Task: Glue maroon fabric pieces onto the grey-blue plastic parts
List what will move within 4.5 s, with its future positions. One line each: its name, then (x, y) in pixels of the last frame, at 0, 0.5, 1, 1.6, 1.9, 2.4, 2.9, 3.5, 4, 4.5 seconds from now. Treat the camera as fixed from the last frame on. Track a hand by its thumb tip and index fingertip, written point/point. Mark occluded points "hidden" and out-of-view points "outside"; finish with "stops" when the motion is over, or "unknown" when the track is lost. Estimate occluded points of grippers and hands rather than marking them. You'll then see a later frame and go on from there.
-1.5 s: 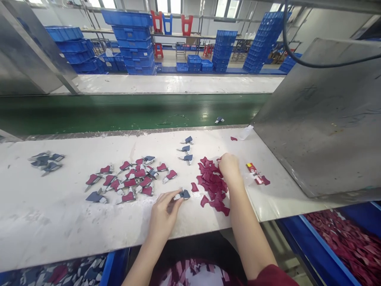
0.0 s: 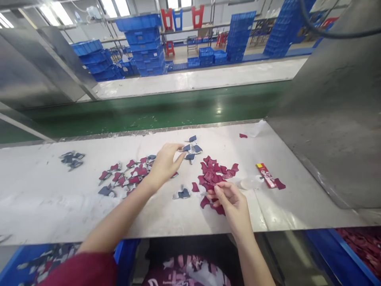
grey-blue plastic part: (183, 193) (187, 196) (189, 205) (189, 209) (190, 207) (193, 211) (194, 209) (194, 203) (191, 203) (184, 214)
maroon fabric piece: (212, 191) (193, 198) (193, 208) (192, 211) (196, 208) (200, 216) (199, 215) (195, 211) (193, 207) (186, 210)
left hand: (185, 156)/(186, 150) (187, 201)/(187, 194) (192, 211)/(191, 202) (196, 218)/(193, 205) (192, 213)/(191, 205) (197, 218)/(195, 205) (197, 217)/(195, 205) (194, 211)/(194, 201) (193, 211)/(193, 200) (188, 214)/(191, 212)
right hand: (214, 188)/(215, 188) (196, 194)/(200, 196) (197, 206)/(200, 208) (197, 210)/(200, 213) (200, 211)/(196, 213) (205, 212)/(197, 201) (203, 213)/(197, 200) (198, 206)/(195, 197) (194, 203)/(194, 199) (190, 217)/(187, 211)

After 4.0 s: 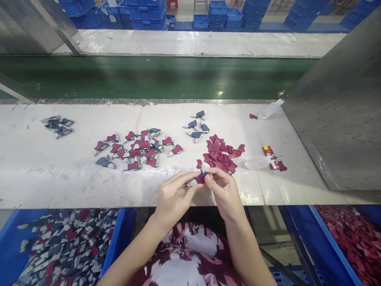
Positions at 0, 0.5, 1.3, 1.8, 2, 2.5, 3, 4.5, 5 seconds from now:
grey-blue plastic part: (201, 176) (194, 186) (191, 174) (183, 171) (180, 167) hidden hidden hidden hidden
maroon fabric piece: (201, 180) (195, 182) (196, 174) (188, 174) (183, 171) hidden hidden hidden hidden
grey-blue plastic part: (195, 135) (195, 135) (195, 135) (195, 135) (195, 135) (195, 135) (194, 135) (191, 170) (191, 170)
translucent glue bottle: (257, 163) (257, 163) (257, 163) (257, 163) (257, 163) (257, 163) (257, 163) (216, 180) (216, 179)
left hand: (201, 184)/(201, 174) (197, 185)/(199, 184) (193, 177)/(194, 171) (188, 175)/(190, 171) (182, 171)/(183, 166) (130, 137)/(124, 130) (191, 138)/(194, 134) (189, 174)/(190, 172) (189, 174)/(190, 172)
right hand: (203, 176)/(201, 173) (197, 189)/(197, 183) (199, 182)/(200, 161) (192, 173)/(188, 166) (188, 171)/(184, 161) (259, 172)/(270, 165) (237, 169)/(243, 157) (207, 175)/(208, 169) (207, 175)/(207, 169)

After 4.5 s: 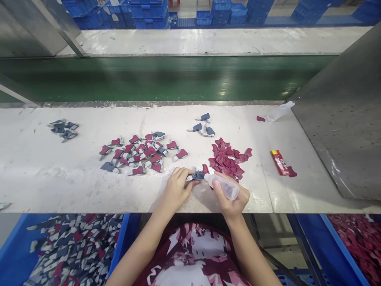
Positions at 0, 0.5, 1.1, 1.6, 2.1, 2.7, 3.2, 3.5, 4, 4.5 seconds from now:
translucent glue bottle: (224, 187) (223, 187) (230, 189) (223, 189) (218, 189) (225, 186) (289, 164) (271, 166) (279, 164) (279, 164)
grey-blue plastic part: hidden (216, 86) (216, 86) (216, 86) (216, 86) (216, 86) (216, 86) (195, 89) (206, 113) (216, 125)
left hand: (195, 179)/(196, 177) (194, 179)/(195, 177) (198, 181)/(195, 177) (197, 180)/(196, 178) (195, 179)/(196, 178) (197, 180)/(195, 178) (207, 130)/(203, 121) (195, 94)/(192, 91) (205, 108)/(203, 108) (199, 182)/(200, 171)
right hand: (215, 182)/(215, 175) (214, 182)/(214, 175) (223, 184)/(220, 180) (215, 185)/(213, 180) (210, 185)/(209, 178) (216, 182)/(217, 176) (280, 161)/(301, 164) (266, 160)/(286, 164) (245, 172)/(248, 167) (238, 170)/(239, 173)

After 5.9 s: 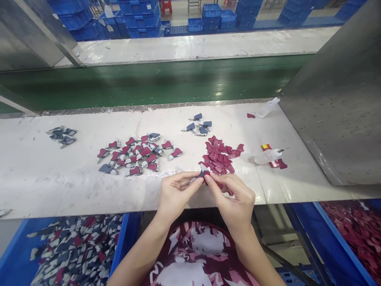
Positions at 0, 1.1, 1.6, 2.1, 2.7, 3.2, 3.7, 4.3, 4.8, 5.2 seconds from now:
grey-blue plastic part: (202, 174) (205, 177) (207, 180) (207, 178) (208, 180) (207, 180) (203, 179) (201, 179) (204, 187) (204, 188)
maroon fabric piece: (207, 175) (210, 180) (211, 180) (213, 180) (212, 186) (211, 184) (209, 182) (205, 179) (201, 184) (203, 186)
left hand: (204, 180)/(201, 174) (207, 184)/(205, 174) (211, 186)/(209, 175) (210, 184)/(207, 175) (211, 188)/(209, 179) (209, 187)/(207, 179) (205, 186)/(203, 176) (203, 186)/(201, 174) (201, 185)/(203, 182) (205, 186)/(207, 183)
right hand: (209, 179)/(208, 179) (214, 177)/(206, 170) (215, 177)/(208, 172) (213, 182)/(208, 165) (214, 183)/(208, 171) (213, 182)/(206, 169) (206, 184)/(203, 165) (205, 183)/(203, 166) (199, 193)/(203, 184) (202, 192)/(203, 186)

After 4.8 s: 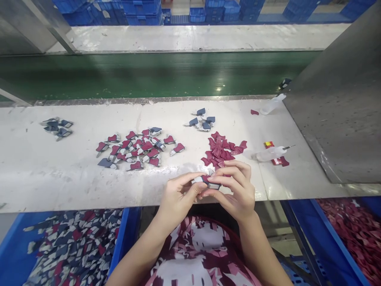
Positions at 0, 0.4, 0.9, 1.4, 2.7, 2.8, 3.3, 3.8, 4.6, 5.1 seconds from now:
grey-blue plastic part: (208, 183) (209, 184) (207, 182) (206, 175) hidden hidden hidden hidden hidden hidden
translucent glue bottle: (270, 153) (270, 153) (270, 153) (270, 153) (270, 153) (270, 153) (270, 153) (280, 182) (223, 177) (223, 176)
grey-blue plastic part: (285, 83) (285, 83) (285, 83) (285, 83) (285, 83) (285, 83) (198, 75) (193, 164) (196, 168) (196, 169)
left hand: (206, 181)/(208, 178) (211, 182)/(211, 178) (208, 180)/(210, 180) (208, 178)/(206, 175) (134, 78)/(130, 74) (164, 69)/(165, 65) (198, 81)/(195, 77) (188, 162)/(193, 162) (196, 171)/(195, 168) (196, 171)/(195, 169)
right hand: (203, 188)/(209, 180) (207, 188)/(209, 182) (204, 188)/(212, 185) (215, 184)/(221, 174) (280, 168)/(270, 160) (269, 164)/(260, 160) (254, 155)/(262, 146) (269, 172)/(276, 167) (214, 172)/(218, 167) (214, 171)/(217, 166)

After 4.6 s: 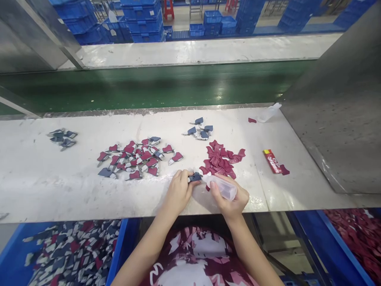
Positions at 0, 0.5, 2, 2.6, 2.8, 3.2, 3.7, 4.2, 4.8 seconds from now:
translucent glue bottle: (221, 187) (221, 186) (221, 187) (215, 187) (217, 187) (214, 186) (237, 184) (261, 167) (260, 168)
right hand: (212, 182)/(215, 177) (212, 181)/(214, 176) (213, 184)/(214, 178) (208, 183)/(209, 178) (209, 183)/(210, 178) (207, 182)/(208, 178) (230, 179)/(231, 174) (251, 167)/(281, 166) (242, 214)/(234, 207)

